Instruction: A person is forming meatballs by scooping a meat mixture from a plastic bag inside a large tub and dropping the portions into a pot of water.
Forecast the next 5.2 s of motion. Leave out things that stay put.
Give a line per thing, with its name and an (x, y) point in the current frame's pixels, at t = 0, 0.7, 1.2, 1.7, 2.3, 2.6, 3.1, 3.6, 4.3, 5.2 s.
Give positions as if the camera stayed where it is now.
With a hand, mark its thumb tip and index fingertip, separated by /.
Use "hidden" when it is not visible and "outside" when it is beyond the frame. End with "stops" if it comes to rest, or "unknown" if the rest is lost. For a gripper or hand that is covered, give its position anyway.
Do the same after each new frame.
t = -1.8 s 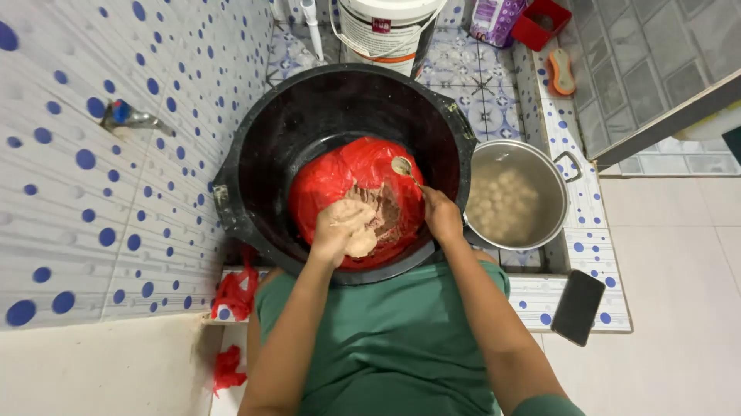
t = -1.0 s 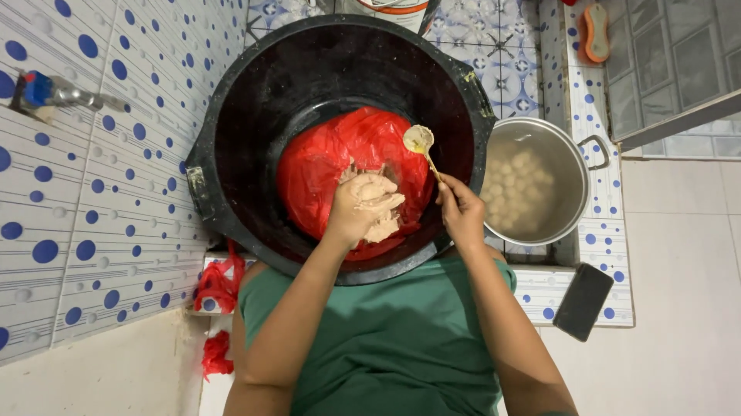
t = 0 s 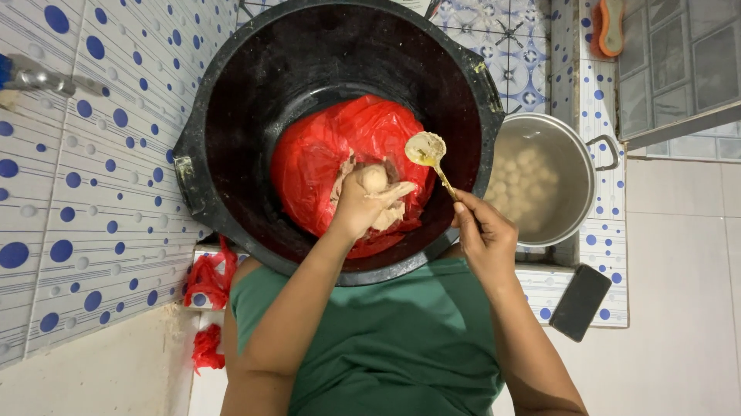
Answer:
gold spoon: (437, 165) (417, 169) (400, 179) (450, 185) (538, 202) (551, 198) (511, 194) (443, 190) (436, 185) (439, 183)
handful of beige meat paste: (381, 201) (383, 191) (380, 192) (376, 185) (366, 188) (352, 194) (385, 207) (358, 196) (371, 201) (386, 196)
beige meatball: (374, 178) (381, 175) (380, 173) (438, 170) hidden hidden hidden hidden hidden hidden
left hand: (409, 184)/(394, 189) (414, 186)/(403, 175) (407, 184)/(400, 177) (395, 185)/(389, 183) (383, 202)/(379, 188) (360, 203)/(356, 196) (385, 207)/(389, 203) (358, 169)/(355, 177) (379, 183)/(384, 190) (399, 183)/(397, 185)
right hand: (462, 203)/(455, 192) (451, 208)/(445, 196) (432, 214)/(421, 199) (478, 214)/(470, 207) (550, 226)/(546, 219) (559, 227)/(557, 218) (525, 230)/(522, 223) (452, 220)/(452, 208) (448, 216)/(444, 206) (450, 215)/(446, 203)

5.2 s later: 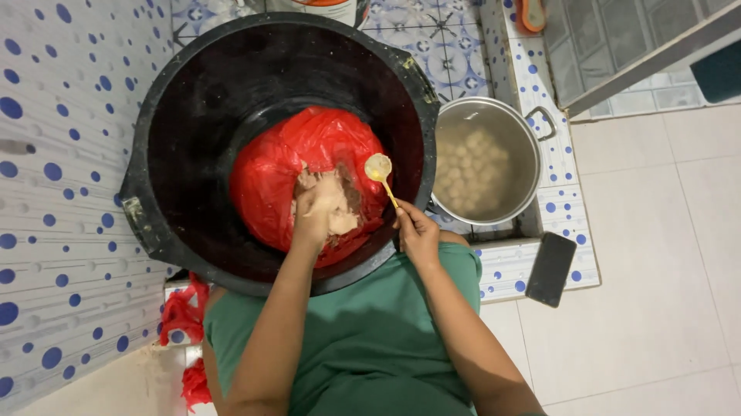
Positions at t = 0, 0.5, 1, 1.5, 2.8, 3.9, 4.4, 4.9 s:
gold spoon: (384, 181) (385, 182) (386, 182) (390, 179) (391, 195) (501, 185) (453, 190) (434, 191)
handful of beige meat paste: (332, 203) (344, 212) (346, 206) (340, 201) (345, 193) (317, 205) (324, 211) (304, 210)
beige meatball: hidden (334, 198) (340, 195) hidden (379, 182) hidden hidden hidden
left hand: (343, 189)/(341, 191) (367, 194)/(355, 199) (370, 199)/(358, 186) (350, 183)/(348, 193) (361, 192)/(356, 191) (334, 216)/(326, 207) (329, 198)/(333, 200) (310, 198)/(302, 191)
right hand: (401, 210)/(395, 200) (402, 211)/(397, 201) (402, 210)/(397, 200) (407, 210)/(402, 199) (421, 219)/(412, 213) (515, 208)/(510, 202) (465, 223)/(461, 213) (444, 222)/(441, 212)

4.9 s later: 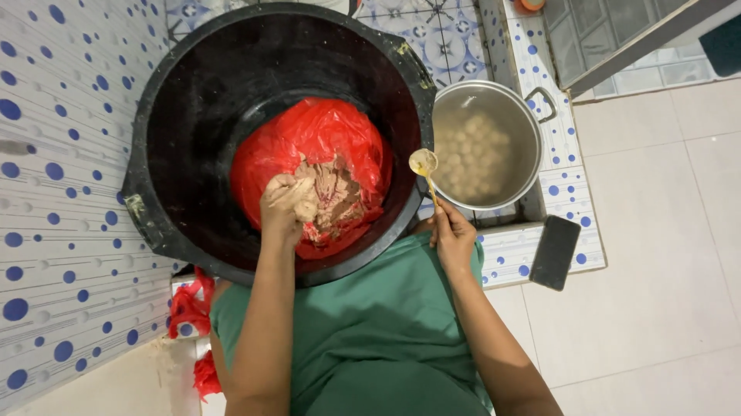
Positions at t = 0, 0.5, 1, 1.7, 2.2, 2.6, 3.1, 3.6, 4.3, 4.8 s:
gold spoon: (428, 177) (424, 177) (421, 177) (422, 177) (423, 176) (422, 176) (422, 176) (347, 161) (350, 189) (471, 174)
handful of beige meat paste: (299, 200) (311, 192) (323, 194) (327, 191) (327, 189) (329, 192) (325, 187) (333, 196) (324, 193) (330, 193)
beige meatball: hidden hidden (313, 179) (321, 180) (321, 178) (321, 177) (324, 178) (327, 179) (334, 180) (462, 160)
left hand: (304, 188)/(296, 182) (305, 168)/(314, 187) (342, 185)/(327, 174) (351, 179)/(339, 167) (331, 170)/(330, 186) (351, 182)/(339, 169) (338, 163)/(334, 171) (356, 183)/(343, 174) (338, 187)/(339, 186) (342, 190)/(344, 187)
right hand: (440, 207)/(436, 197) (436, 209)/(433, 198) (435, 208)/(432, 197) (434, 208)/(431, 198) (436, 208)/(432, 197) (435, 207)/(431, 197) (436, 208)/(431, 197) (382, 195)/(374, 182) (370, 209)/(363, 203) (487, 198)/(485, 191)

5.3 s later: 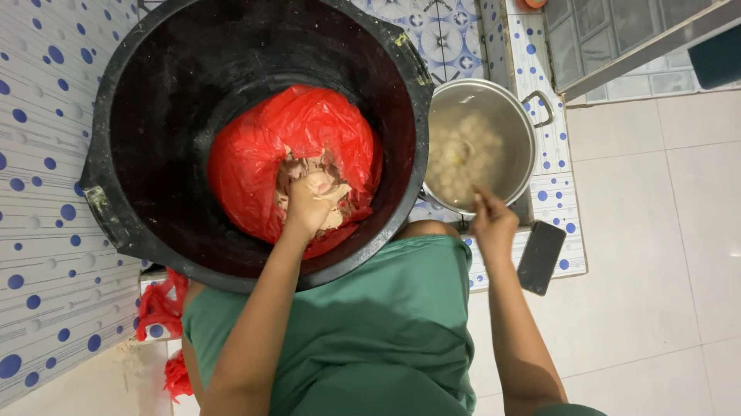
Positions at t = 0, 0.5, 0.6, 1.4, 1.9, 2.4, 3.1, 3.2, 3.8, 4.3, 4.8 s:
gold spoon: (465, 169) (354, 226) (356, 229) (400, 171) (394, 169) (393, 170) (393, 170) (392, 170) (393, 170) (385, 174) (338, 193)
handful of beige meat paste: (325, 198) (319, 198) (328, 203) (306, 200) (316, 205) (327, 208) (331, 210) (328, 205) (330, 211) stops
beige meatball: hidden hidden hidden (285, 186) (300, 188) (317, 190) (321, 191) stops
left hand: (346, 187)/(333, 187) (342, 185)/(325, 183) (344, 185)/(335, 178) (327, 182)/(303, 187) (333, 184)/(321, 178) (345, 192)/(328, 198) (342, 201)/(331, 202) (336, 186)/(334, 187) (344, 192)/(327, 208) (353, 196)/(341, 179) (355, 191)/(344, 194)
right hand: (479, 199)/(475, 188) (385, 247)/(376, 241) (383, 247)/(376, 242) (415, 206)/(410, 193) (409, 202)/(404, 191) (408, 202)/(404, 191) (407, 203)/(402, 192) (406, 202)/(402, 192) (407, 202)/(402, 191) (408, 209)/(403, 197) (381, 228)/(370, 213)

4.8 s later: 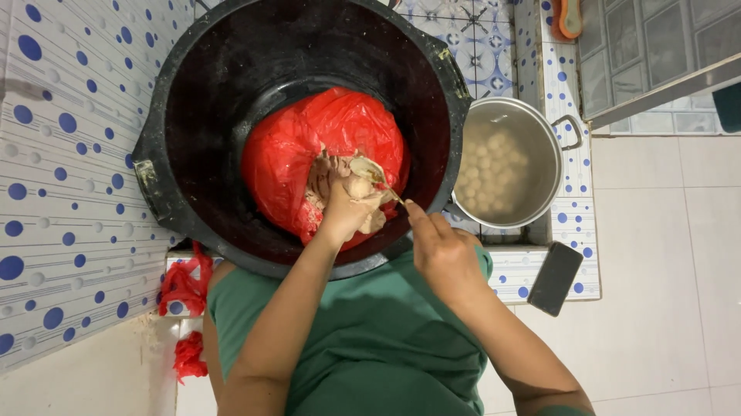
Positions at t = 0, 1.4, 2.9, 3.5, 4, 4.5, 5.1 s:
gold spoon: (382, 183) (448, 194) (433, 195) stops
handful of beige meat paste: (365, 205) (362, 199) (332, 196) (334, 215) stops
left hand: (390, 186)/(379, 189) (385, 182)/(367, 190) (325, 170)/(337, 180) (374, 199)/(350, 197) (357, 208)/(348, 207) (359, 206)/(350, 210) (353, 202)/(346, 204)
right hand: (419, 220)/(410, 204) (469, 223)/(465, 226) (441, 225)/(438, 214) (442, 223)/(438, 213) (441, 220)/(438, 209) (441, 220)/(438, 209) (443, 225)/(440, 215)

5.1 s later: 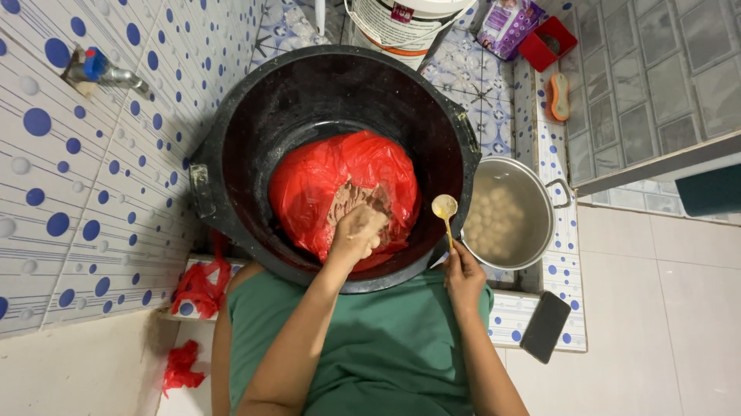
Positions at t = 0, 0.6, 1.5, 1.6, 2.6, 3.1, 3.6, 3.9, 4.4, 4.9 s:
gold spoon: (447, 221) (398, 221) (411, 236) (435, 229) (405, 268) (406, 273) (508, 240) (500, 238) (524, 208) (524, 230)
handful of beige meat paste: (369, 226) (372, 231) (357, 229) (356, 228) (379, 232) (391, 243) (369, 234) (374, 228) (366, 228) (360, 220)
beige meatball: (368, 221) (370, 223) (399, 223) (425, 214) hidden hidden hidden hidden hidden hidden
left hand: (384, 217)/(378, 218) (395, 231)/(383, 221) (370, 228)/(369, 226) (368, 228)/(367, 227) (403, 230)/(383, 229) (403, 239)/(399, 245) (378, 207)/(377, 216) (388, 217)/(380, 213) (379, 222)/(368, 210) (372, 208)/(361, 212)
right hand: (454, 251)/(452, 242) (427, 257)/(421, 244) (438, 261)/(432, 258) (455, 256)/(451, 260) (429, 285)/(422, 281) (430, 290)/(422, 285) (521, 267)/(517, 255) (513, 253)/(506, 246) (528, 211)/(528, 206) (521, 247)/(517, 247)

